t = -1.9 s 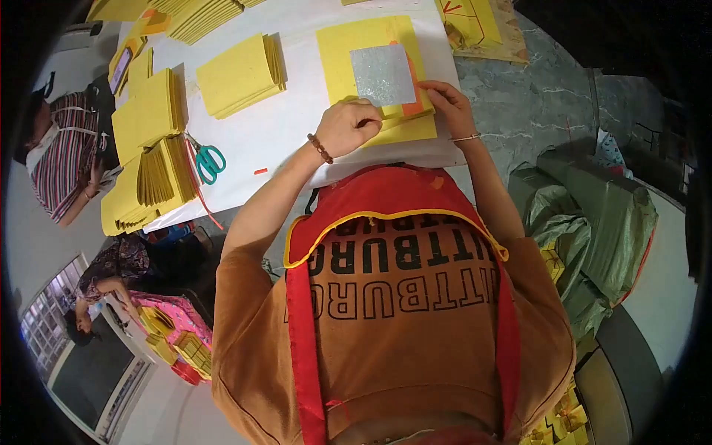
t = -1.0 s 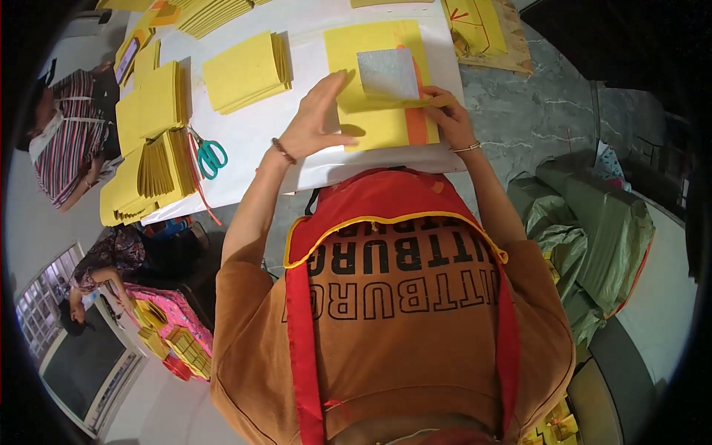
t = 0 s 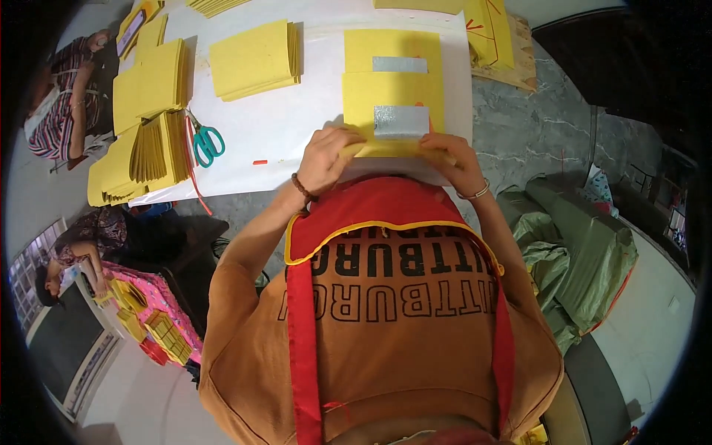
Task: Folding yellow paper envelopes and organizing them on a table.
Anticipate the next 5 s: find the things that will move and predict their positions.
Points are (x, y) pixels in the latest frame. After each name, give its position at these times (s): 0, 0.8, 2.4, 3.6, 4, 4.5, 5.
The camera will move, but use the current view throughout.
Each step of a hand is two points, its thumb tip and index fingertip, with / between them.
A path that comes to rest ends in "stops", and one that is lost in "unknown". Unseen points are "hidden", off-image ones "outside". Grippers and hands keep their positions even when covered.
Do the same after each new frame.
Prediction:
yellow paper sheet with silver foil square: (393, 118) (391, 106) (249, 46) (248, 55) stops
yellow paper sheet with silver foil square: (393, 56) (393, 56) (393, 56) (393, 90) stops
left hand: (358, 154)/(361, 140) (356, 118)/(335, 84) (244, 67)/(254, 38) (380, 155)/(394, 136) (383, 133)/(382, 129) (380, 130)/(379, 129) (381, 127)/(381, 127)
right hand: (428, 165)/(423, 145) (425, 120)/(433, 98) (466, 124)/(461, 115) (432, 131)/(431, 121) (448, 123)/(433, 119) (450, 121)/(436, 117) (435, 131)/(433, 121)

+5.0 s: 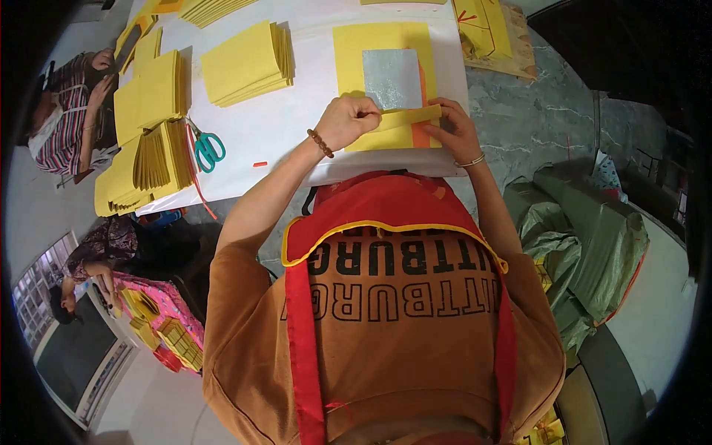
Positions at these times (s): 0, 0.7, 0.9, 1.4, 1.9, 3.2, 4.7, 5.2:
yellow paper sheet with silver foil square: (385, 78) (389, 114) (394, 100) (387, 91) (384, 91) (245, 67) (235, 58) (235, 58)
yellow paper sheet with silver foil square: hidden (383, 43) (383, 43) (383, 43) (383, 43) (383, 43) (385, 79) (386, 77)
left hand: (377, 121)/(377, 121) (349, 150)/(368, 140) (356, 117)/(353, 111) (354, 100)/(352, 96) (404, 138)/(407, 97) (240, 77)/(254, 53) (388, 130)/(385, 125) (385, 120)/(385, 123)
right hand: (432, 122)/(429, 113) (434, 152)/(425, 137) (430, 120)/(431, 104) (425, 98)/(436, 79) (422, 100)/(430, 84) (469, 98)/(469, 82) (436, 107)/(428, 99) (439, 103)/(430, 96)

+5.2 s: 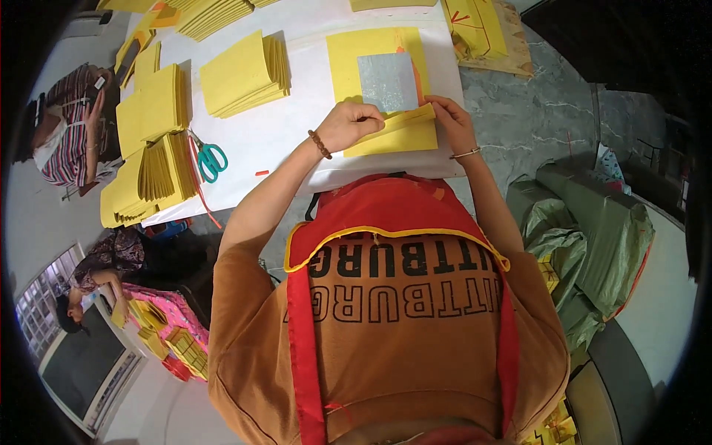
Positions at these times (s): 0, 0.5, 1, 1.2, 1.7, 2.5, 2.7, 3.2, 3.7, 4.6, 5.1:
yellow paper sheet with silver foil square: (379, 82) (379, 82) (379, 91) (375, 107) (375, 98) (372, 98) (370, 93) (374, 96) (230, 56) (224, 71) (226, 68)
yellow paper sheet with silver foil square: hidden hidden hidden (372, 47) (372, 47) (372, 47) (372, 47) (372, 47) (372, 47) (372, 47) (382, 87)
left hand: (381, 124)/(381, 127) (380, 120)/(378, 124) (334, 125)/(353, 107) (340, 146)/(353, 134) (341, 112)/(347, 109) (392, 116)/(390, 91) (392, 116)/(391, 90) (395, 130)/(394, 99) (235, 82)/(236, 55) (254, 101)/(260, 62) (385, 151)/(387, 136)
right hand: (433, 105)/(424, 98) (427, 117)/(425, 106) (438, 115)/(435, 95) (433, 139)/(427, 120) (415, 96)/(422, 83) (411, 98)/(419, 87) (405, 114)/(416, 84) (431, 95)/(425, 72) (438, 104)/(438, 85) (441, 105)/(439, 94) (433, 111)/(430, 96)

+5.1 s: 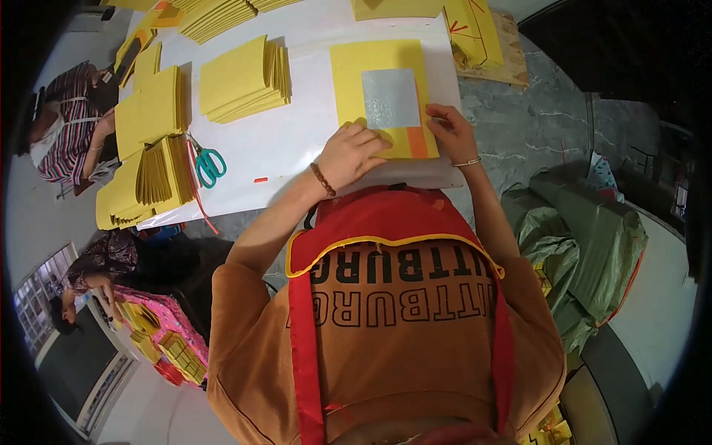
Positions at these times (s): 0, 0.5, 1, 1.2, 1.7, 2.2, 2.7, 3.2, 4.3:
yellow paper sheet with silver foil square: (383, 98) (380, 97) (380, 96) (381, 96) (388, 116) (389, 111) (389, 110) (388, 112) (244, 80)
left hand: (383, 162)/(386, 147) (377, 140)/(377, 141) (373, 141)/(375, 131) (345, 144)/(360, 114) (349, 142)/(350, 133) (355, 118)/(344, 128) (354, 102)/(337, 86) (401, 148)/(406, 114) (246, 110)/(253, 80)
right hand: (431, 123)/(429, 108) (430, 123)/(426, 104) (423, 134)/(419, 119) (425, 133)/(422, 121) (421, 153)/(417, 138) (419, 130)/(423, 106) (418, 123)/(422, 104) (408, 159)/(412, 127) (360, 91)/(354, 79)

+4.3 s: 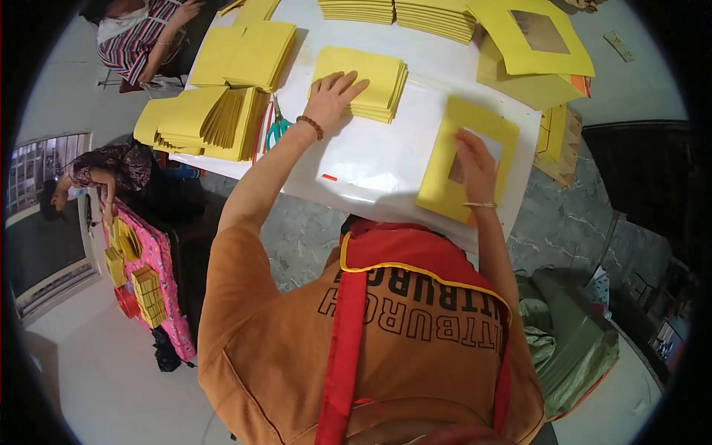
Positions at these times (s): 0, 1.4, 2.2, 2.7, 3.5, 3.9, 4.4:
yellow paper sheet with silver foil square: (358, 78) (351, 64) stops
yellow paper sheet with silver foil square: (469, 159) (469, 158) (471, 158) (472, 158) (465, 174) (463, 171) (463, 168)
left hand: (343, 105)/(365, 82) (459, 207)/(458, 200) (455, 206)/(465, 191) (432, 196)/(451, 156) (430, 168)/(417, 174) (429, 161)/(421, 167) (433, 151)/(423, 143)
right hand: (458, 147)/(457, 134) (483, 192)/(486, 184) (479, 202)/(486, 185) (484, 200)/(485, 186) (486, 195)/(488, 184) (481, 191)/(487, 178) (481, 186)/(487, 176)

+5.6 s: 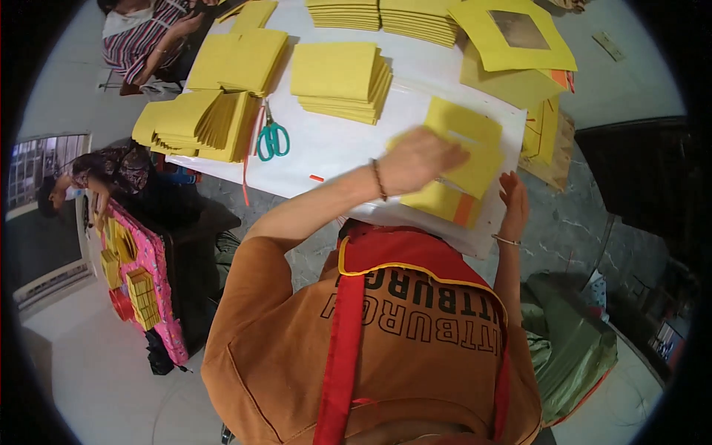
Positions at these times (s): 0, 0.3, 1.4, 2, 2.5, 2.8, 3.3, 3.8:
yellow paper sheet with silver foil square: (447, 159) (337, 81) (333, 69) stops
yellow paper sheet with silver foil square: (465, 120) (465, 120) (453, 158) (450, 154) (453, 153) (445, 183) (445, 169) (442, 167)
left hand: (435, 163)/(456, 150) (329, 103)/(349, 84) (431, 209)/(437, 199) (433, 186)/(433, 185) (410, 170)/(432, 160) (398, 187)/(422, 189) (415, 166)/(408, 170) (414, 161)/(410, 157)
right hand: (516, 185)/(509, 172) (498, 196)/(498, 185) (481, 200)/(478, 193) (481, 197)/(479, 190) (472, 201)/(477, 189) (470, 221)/(468, 210) (469, 191)/(482, 174) (467, 182)/(478, 169)

